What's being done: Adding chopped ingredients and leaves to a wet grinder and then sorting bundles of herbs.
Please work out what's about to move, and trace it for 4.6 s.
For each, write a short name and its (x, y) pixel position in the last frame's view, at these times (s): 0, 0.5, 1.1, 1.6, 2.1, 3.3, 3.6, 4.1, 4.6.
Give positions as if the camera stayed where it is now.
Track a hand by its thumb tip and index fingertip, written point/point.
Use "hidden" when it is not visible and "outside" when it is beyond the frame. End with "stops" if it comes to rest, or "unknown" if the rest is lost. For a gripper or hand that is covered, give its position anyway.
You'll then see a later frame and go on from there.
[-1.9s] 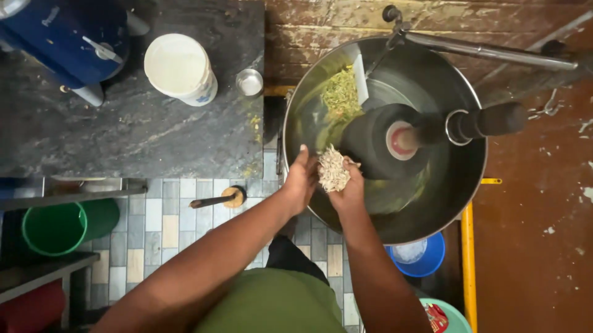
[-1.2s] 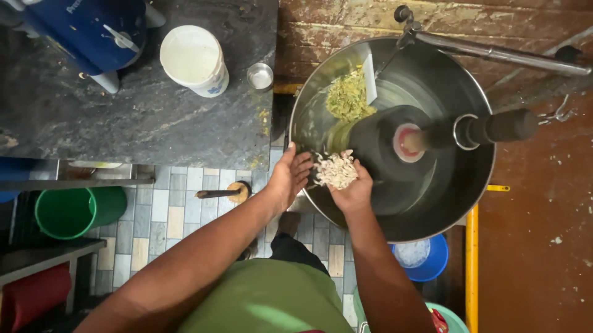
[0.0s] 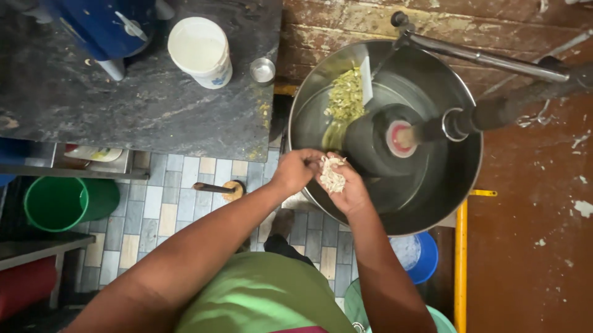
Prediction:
left hand: (316, 164)/(320, 155) (305, 153)/(309, 154) (307, 154)/(310, 155) (315, 168)/(319, 160) (324, 168)/(328, 156) (320, 162)/(320, 156) stops
right hand: (336, 167)/(330, 155) (348, 168)/(332, 153) (337, 161)/(333, 150) (349, 156)/(332, 146) (342, 163)/(330, 146) (336, 162)/(333, 150) (327, 173)/(328, 147) (329, 159)/(324, 152) (331, 155)/(327, 152)

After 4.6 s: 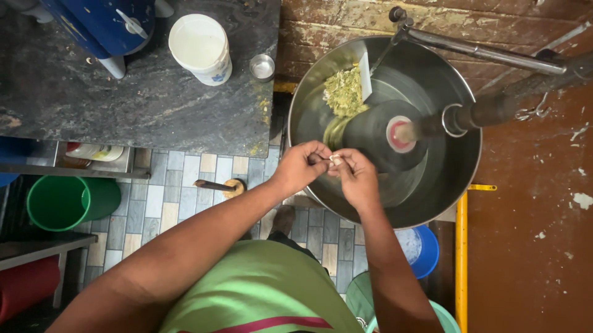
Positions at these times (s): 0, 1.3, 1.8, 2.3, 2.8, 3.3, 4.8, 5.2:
left hand: (327, 165)/(329, 158) (229, 187)/(233, 165) outside outside outside outside outside outside
right hand: (337, 158)/(333, 155) (312, 154)/(321, 125) (78, 237)/(79, 226) outside outside outside outside outside

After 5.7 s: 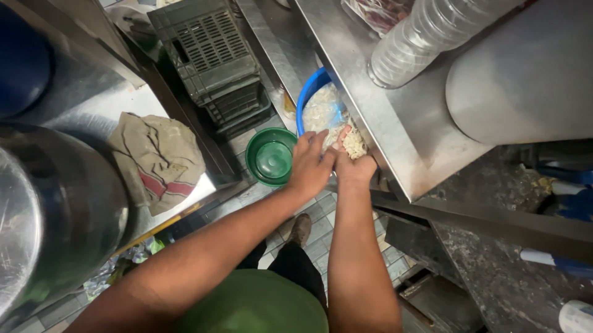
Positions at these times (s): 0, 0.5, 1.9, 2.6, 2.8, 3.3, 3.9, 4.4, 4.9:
second handful of pale chopped pieces: (352, 142) (340, 166) outside outside outside outside hidden hidden hidden
left hand: (332, 150)/(325, 130) (325, 147)/(335, 139) outside outside outside outside outside outside outside
right hand: (376, 138)/(367, 124) (360, 159)/(352, 151) outside outside outside outside outside outside outside

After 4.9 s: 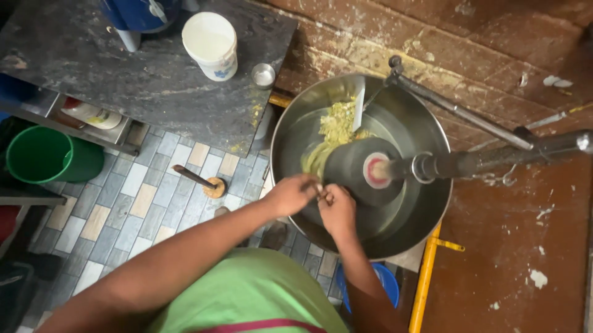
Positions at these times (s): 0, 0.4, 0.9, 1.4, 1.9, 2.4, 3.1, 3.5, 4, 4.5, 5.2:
left hand: (316, 189)/(317, 182) (302, 188)/(307, 171) (195, 200)/(198, 196) (16, 248)/(20, 238) outside outside outside outside outside outside outside
right hand: (321, 199)/(324, 194) (317, 188)/(322, 175) (288, 182)/(290, 176) unknown

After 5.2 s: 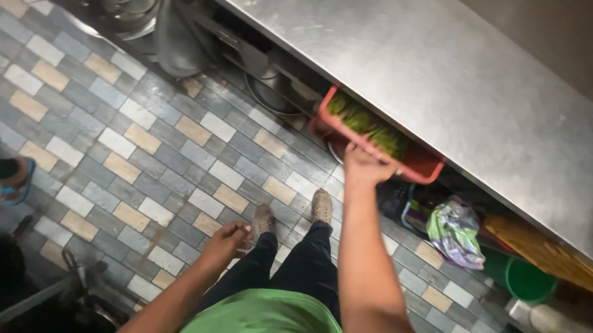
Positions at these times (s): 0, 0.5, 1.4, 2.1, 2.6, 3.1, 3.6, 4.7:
red crate of green chilies: (378, 136) (337, 180) (336, 181) (360, 148) (367, 154) stops
left hand: (247, 229)/(250, 230) (252, 215)/(260, 220) (249, 215)/(260, 224) (304, 130)/(320, 130) (330, 190)/(336, 188) (349, 222)/(348, 217) (350, 240)/(346, 236) (292, 281)/(291, 275)
right hand: (400, 164)/(385, 139) (324, 254)/(304, 246) (326, 251)/(305, 245) (356, 182)/(351, 167) (528, 244)/(509, 214) (541, 246)/(532, 217) (412, 245)/(407, 242) (398, 178)/(409, 174)

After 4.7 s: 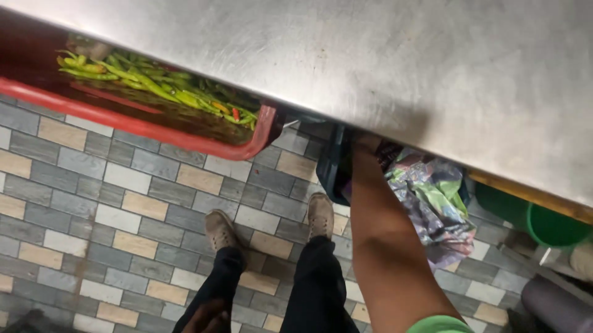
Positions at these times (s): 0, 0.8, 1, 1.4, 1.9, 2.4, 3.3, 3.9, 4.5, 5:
bundle of wilted herbs: hidden (389, 234) (398, 280) outside outside hidden hidden outside outside hidden
crumpled green and purple plastic bag: (432, 202) (432, 202) (432, 202) (432, 202) (432, 202) (432, 202) (432, 202) (432, 202) (432, 202) (418, 177)
left hand: (220, 315)/(219, 304) (267, 315)/(277, 286) (300, 315)/(306, 273) outside/(362, 329) unknown
right hand: (349, 119)/(364, 108) (404, 274)/(416, 259) outside/(449, 323) outside unknown

